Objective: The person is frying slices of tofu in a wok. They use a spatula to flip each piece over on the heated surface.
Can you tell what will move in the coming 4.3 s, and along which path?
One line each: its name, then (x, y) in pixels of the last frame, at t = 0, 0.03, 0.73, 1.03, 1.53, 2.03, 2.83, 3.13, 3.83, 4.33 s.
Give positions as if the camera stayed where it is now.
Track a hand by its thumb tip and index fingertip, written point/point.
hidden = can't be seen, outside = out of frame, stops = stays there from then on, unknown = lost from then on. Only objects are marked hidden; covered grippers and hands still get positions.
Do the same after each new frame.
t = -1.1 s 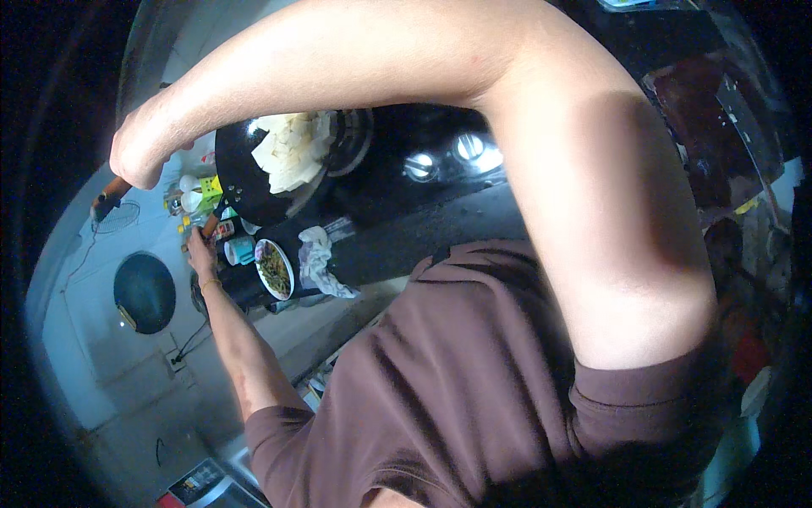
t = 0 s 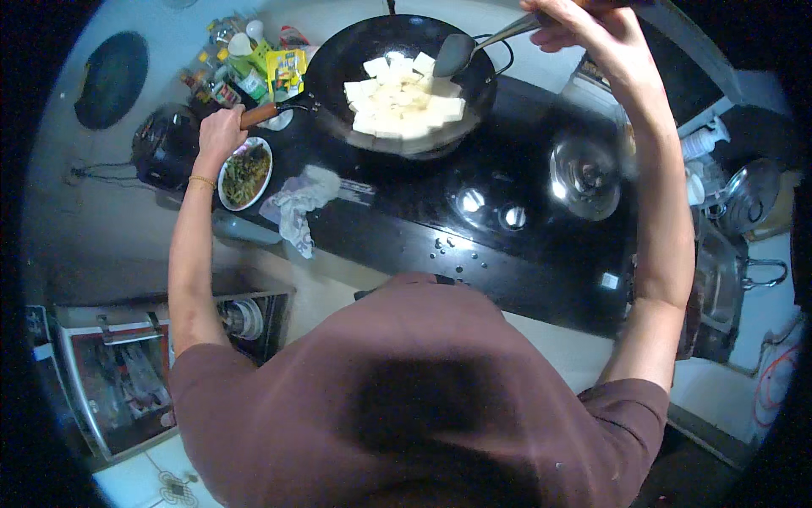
black wok with wooden handle: (401, 86) (401, 86) (395, 94) (389, 94) (378, 107) (365, 107) (376, 101) (392, 96) (397, 103) (388, 131)
metal spatula with wooden handle: (514, 29) (510, 28) (502, 68) (445, 86) (413, 73) (440, 58) (493, 63) (477, 69) (423, 92) (365, 104)
left hand: (242, 126)/(238, 116) (244, 129)/(240, 120) (364, 248)/(358, 234) (401, 250)/(393, 241) (406, 248)/(404, 240) (418, 249)/(416, 239) (405, 251)/(403, 240) (400, 250)/(398, 243) (394, 249)/(390, 244) (394, 246)/(390, 243)
right hand: outside/(542, 3) outside/(542, 2) (584, 17)/(563, 33) (526, 40)/(512, 60) (464, 8)/(445, 45) outside/(488, 14) outside outside outside/(470, 25) outside

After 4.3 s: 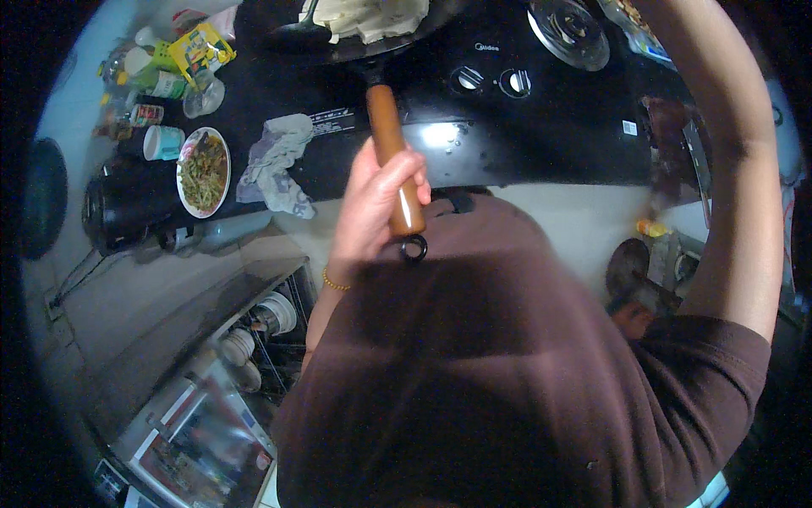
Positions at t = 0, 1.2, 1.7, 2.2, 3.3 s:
black wok with wooden handle: (355, 23) outside outside outside outside
metal spatula with wooden handle: (306, 19) outside outside outside outside

